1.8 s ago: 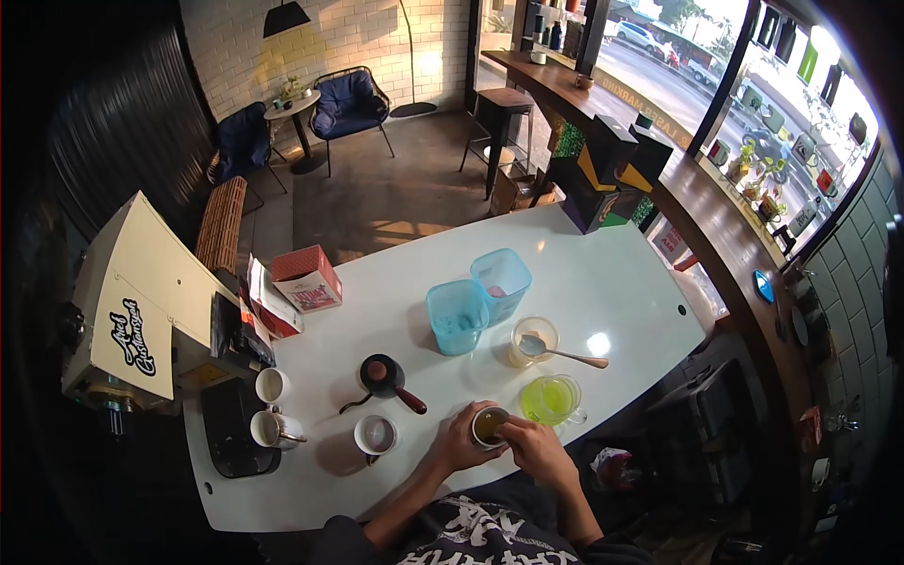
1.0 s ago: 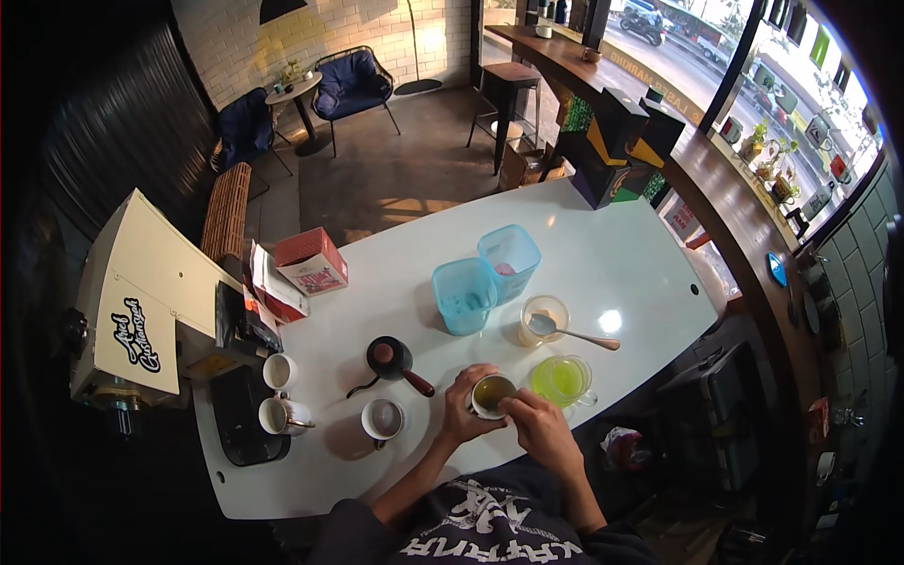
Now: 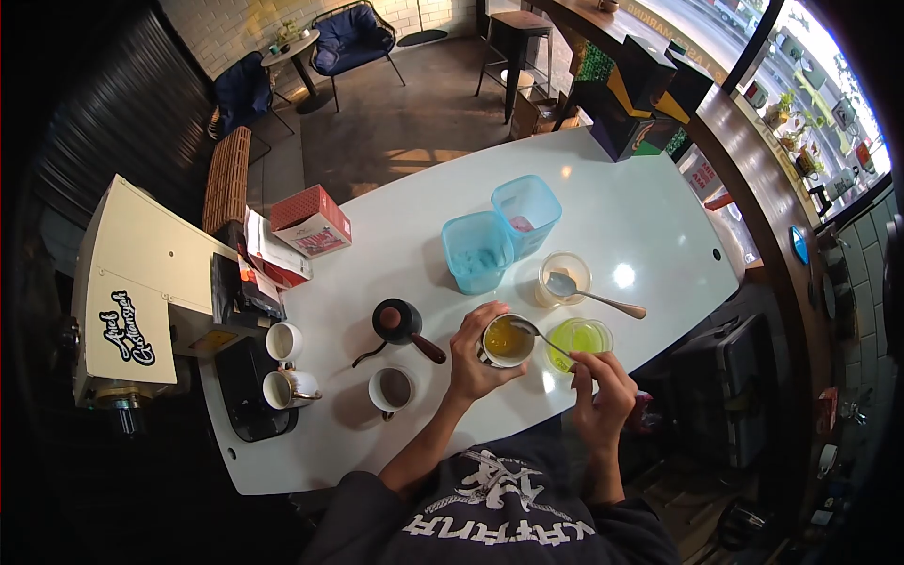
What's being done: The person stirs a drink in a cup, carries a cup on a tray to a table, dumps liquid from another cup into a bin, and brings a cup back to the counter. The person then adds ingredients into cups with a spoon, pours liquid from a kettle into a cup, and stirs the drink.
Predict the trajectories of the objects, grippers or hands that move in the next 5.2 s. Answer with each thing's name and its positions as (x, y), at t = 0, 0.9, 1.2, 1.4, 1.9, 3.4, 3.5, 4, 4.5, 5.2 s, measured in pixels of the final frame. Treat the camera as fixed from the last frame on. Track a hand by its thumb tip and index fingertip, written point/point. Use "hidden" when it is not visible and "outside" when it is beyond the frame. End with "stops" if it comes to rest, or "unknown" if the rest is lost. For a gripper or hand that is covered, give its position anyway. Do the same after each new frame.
white mug with gold handle: (507, 340) (511, 361) (512, 363) (512, 366) (509, 364) (507, 364) (507, 364) (511, 364) (527, 409) outside
small metal spoon: (542, 338) (531, 355) (531, 375) (546, 377) (609, 364) (594, 343) stops
left hand: (525, 358)/(506, 309) (528, 382)/(517, 333) (529, 385)/(519, 338) (530, 385)/(520, 341) (531, 385)/(521, 341) (510, 403)/(477, 377) (510, 404)/(477, 379) (492, 403)/(485, 381) (469, 420)/(478, 404) outside
right hand: (579, 363)/(575, 352) (550, 368)/(546, 358) (559, 388)/(557, 376) (575, 389)/(574, 381) (645, 381)/(639, 377) (626, 355)/(631, 331) (631, 360)/(635, 338) (510, 389)/(534, 340) (509, 425)/(550, 390) outside

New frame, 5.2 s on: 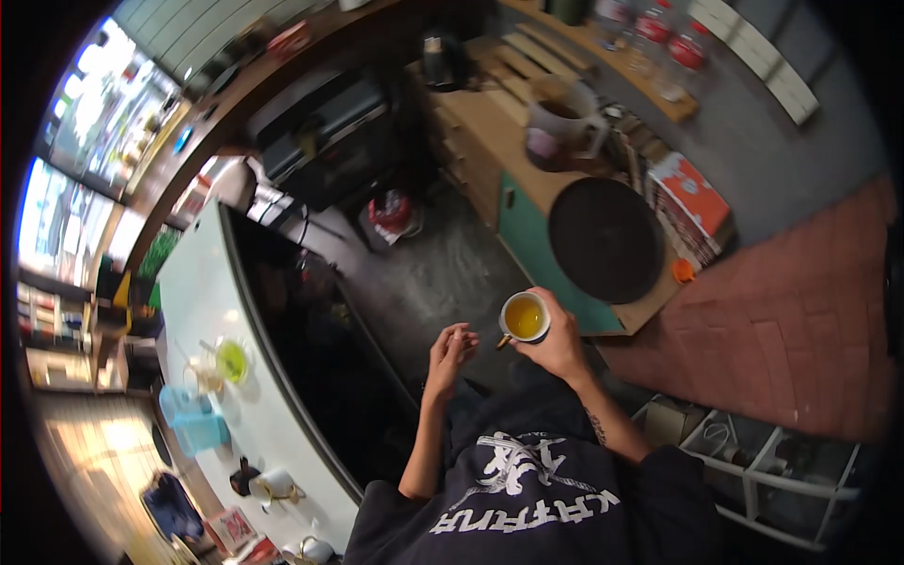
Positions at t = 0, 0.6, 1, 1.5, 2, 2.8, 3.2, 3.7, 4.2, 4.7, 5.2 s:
white mug with gold handle: (525, 318) (630, 251) (608, 240) (598, 290) (544, 473) outside outside outside outside outside outside
round dark serving tray: (606, 239) (627, 232) (626, 237) (625, 282) (551, 540) outside outside outside outside outside outside
left hand: (457, 331)/(467, 325) (558, 251)/(552, 259) (544, 256)/(545, 278) (511, 310)/(525, 329) (466, 509)/(490, 501) outside outside outside outside outside outside
right hand: (514, 338)/(528, 293) (620, 257)/(645, 237) (600, 252)/(618, 222) (594, 310)/(604, 266) (550, 496)/(528, 477) outside outside outside outside outside outside

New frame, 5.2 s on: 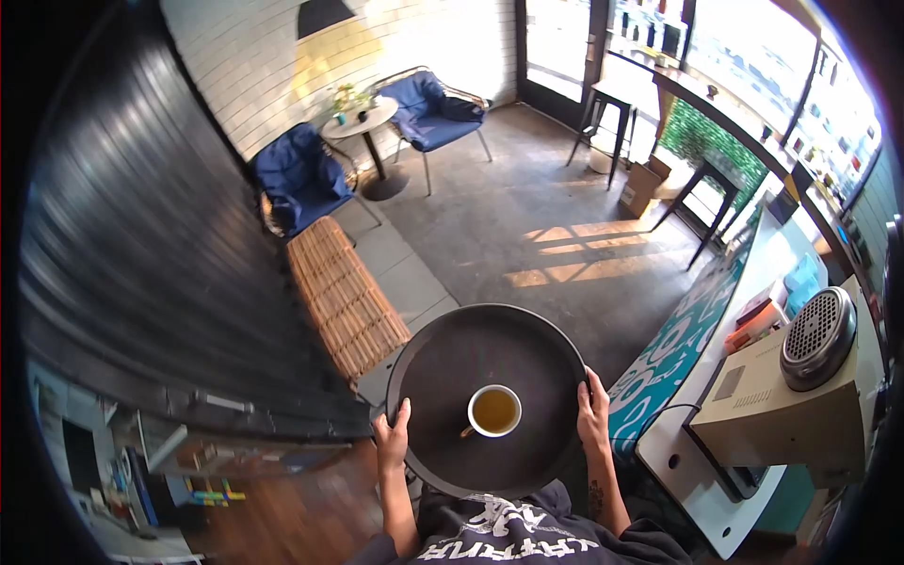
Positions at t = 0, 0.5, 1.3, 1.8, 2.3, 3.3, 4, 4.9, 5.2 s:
white mug with gold handle: (494, 411) (500, 261) (538, 125) (576, 87) (610, 62) (626, 60) (630, 63) (630, 63) (632, 44)
round dark serving tray: (489, 401) (495, 252) (537, 122) (576, 86) (611, 64) (622, 60) stops
left hand: (404, 400)/(407, 407) (428, 243)/(428, 256) (498, 111)/(490, 125) (539, 79)/(544, 83) (579, 55)/(578, 59) (603, 47)/(605, 51) stops
right hand: (582, 381)/(578, 364) (573, 248)/(572, 238) (585, 124)/(585, 122) (615, 92)/(616, 92) (643, 69)/(643, 71) (651, 57)/(660, 62) (663, 63)/(675, 63) (657, 55)/(672, 50) (626, 45)/(633, 41)

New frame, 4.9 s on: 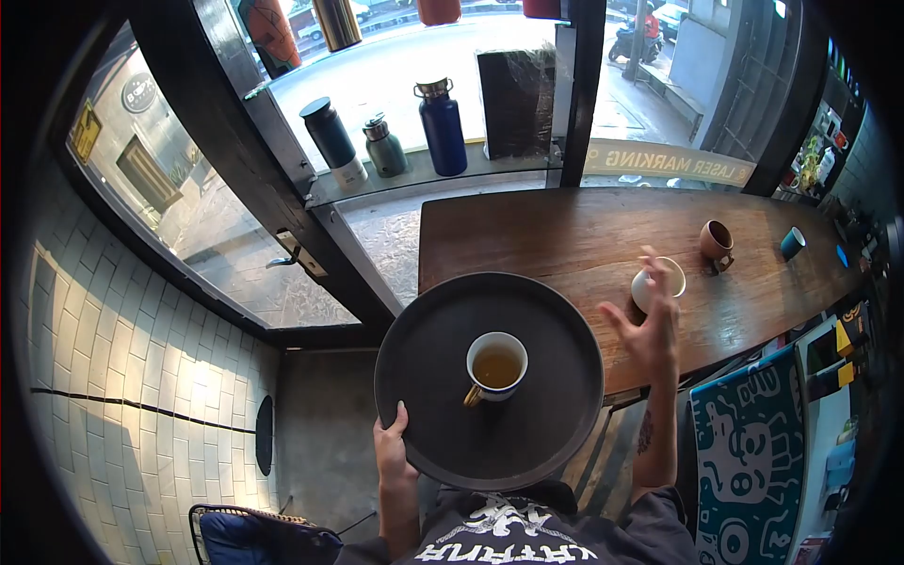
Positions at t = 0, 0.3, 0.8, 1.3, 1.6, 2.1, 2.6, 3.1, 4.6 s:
white mug with gold handle: (496, 366) (497, 368) (562, 276) (589, 258) stops
round dark serving tray: (489, 381) (488, 381) (488, 382) (489, 382) (488, 380) (491, 378) (509, 391) (507, 452) (528, 505)
plain cream mug: (657, 285) (657, 285) (657, 285) (657, 285) (657, 285) (657, 285) (664, 286) (621, 407) (474, 399)
left hand: (400, 402)/(406, 393) (400, 402)/(406, 394) (403, 403)/(407, 395) (402, 401)/(405, 394) (403, 400)/(406, 394) (400, 401)/(406, 392) (425, 435)/(427, 424) (433, 507)/(448, 494) (514, 548)/(527, 547)
right hand: (598, 310)/(646, 244) (491, 408)/(479, 326) (540, 296)/(564, 247) (572, 266)/(601, 234) (578, 262)/(611, 229) (685, 307)/(672, 308) (666, 300)/(661, 322) (645, 396)/(636, 418) (484, 389)/(487, 397)

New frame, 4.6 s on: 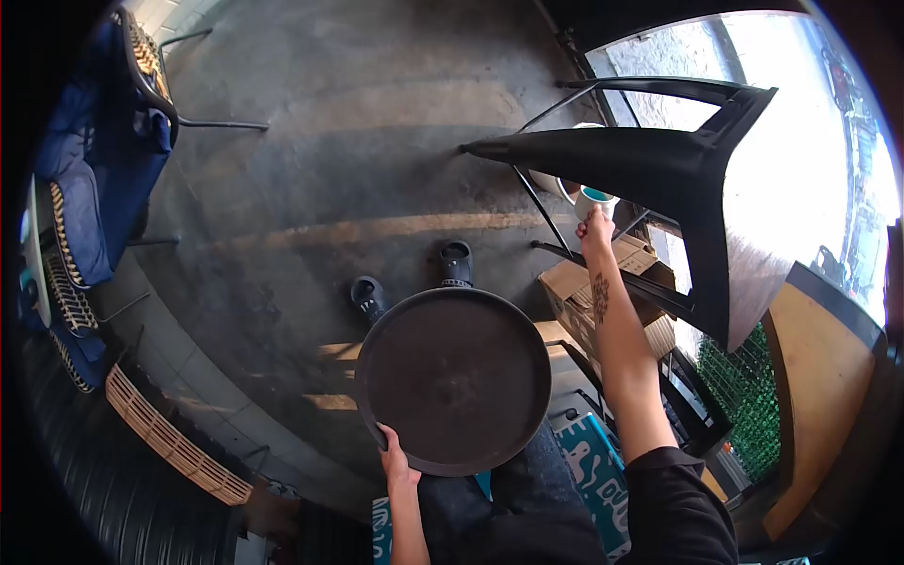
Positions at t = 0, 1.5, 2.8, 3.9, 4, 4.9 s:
round dark serving tray: (453, 380) (436, 399) outside outside outside outside
plain cream mug: (596, 202) (530, 404) outside outside outside outside
left hand: (380, 422)/(387, 417) (375, 469)/(396, 444) outside outside outside outside
right hand: (597, 202)/(587, 212) (561, 393)/(564, 409) outside outside outside outside

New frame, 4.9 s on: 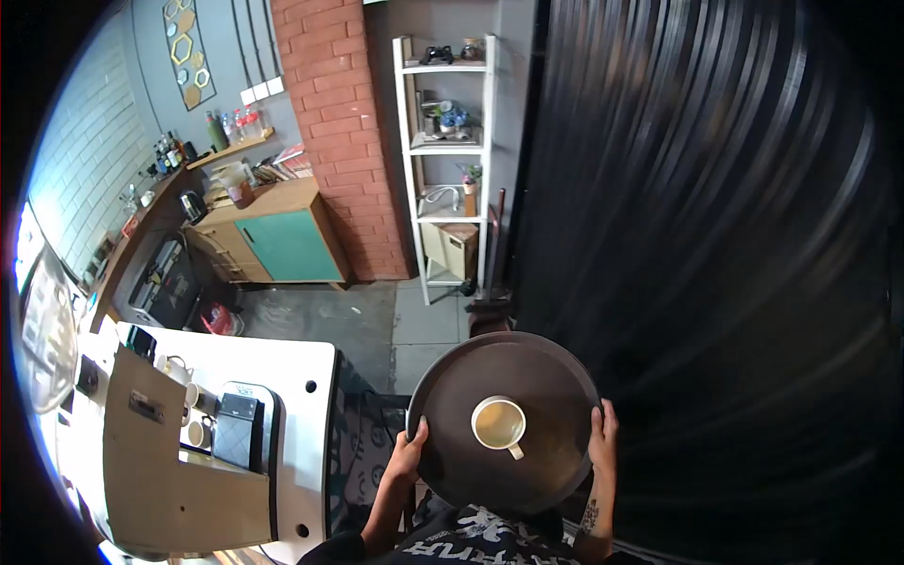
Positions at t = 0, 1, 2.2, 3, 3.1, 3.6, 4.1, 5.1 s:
round dark serving tray: (504, 422) (374, 247) (269, 213) (279, 207) (279, 204) (283, 202) (283, 202) hidden
plain cream mug: (497, 424) (368, 245) (265, 209) (276, 204) (278, 205) (278, 198) (276, 198) (175, 312)
left hand: (424, 417)/(437, 425) (332, 275)/(345, 280) (239, 220)/(247, 229) (254, 215)/(262, 225) (255, 215)/(263, 225) (262, 218)/(266, 232) (256, 227)/(260, 236) (184, 306)/(174, 327)
right hand: (597, 410)/(603, 400) (406, 202)/(404, 204) (299, 191)/(298, 190) (303, 192)/(303, 186) (294, 189)/(293, 183) (282, 198)/(283, 201) (277, 201)/(277, 205) (183, 302)/(183, 293)

